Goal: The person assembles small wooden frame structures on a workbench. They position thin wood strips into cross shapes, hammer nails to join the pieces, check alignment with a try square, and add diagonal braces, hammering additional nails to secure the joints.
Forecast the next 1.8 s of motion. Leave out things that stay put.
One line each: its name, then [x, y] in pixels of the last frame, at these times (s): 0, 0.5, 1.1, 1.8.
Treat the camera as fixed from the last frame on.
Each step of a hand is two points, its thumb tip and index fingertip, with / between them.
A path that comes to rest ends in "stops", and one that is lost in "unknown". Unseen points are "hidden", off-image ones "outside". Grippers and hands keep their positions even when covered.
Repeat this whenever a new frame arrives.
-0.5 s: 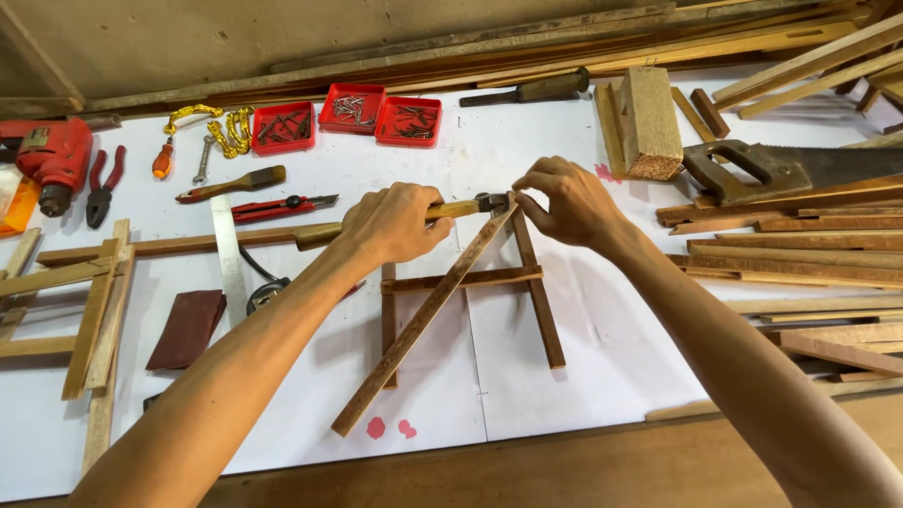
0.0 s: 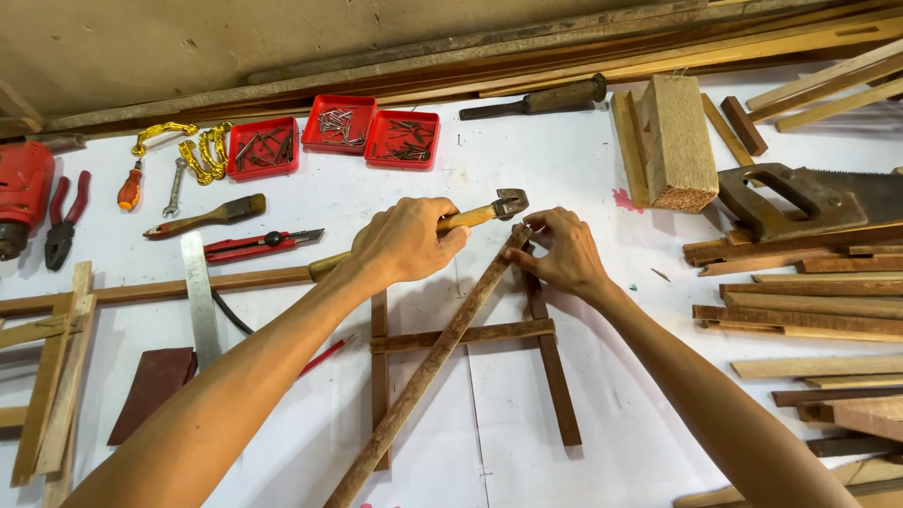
claw hammer with wooden handle: [446, 226] [450, 217] [464, 210] [468, 216]
left hand: [459, 237]/[450, 237] [461, 230]/[455, 229] [477, 216]/[489, 192] [482, 222]/[501, 195]

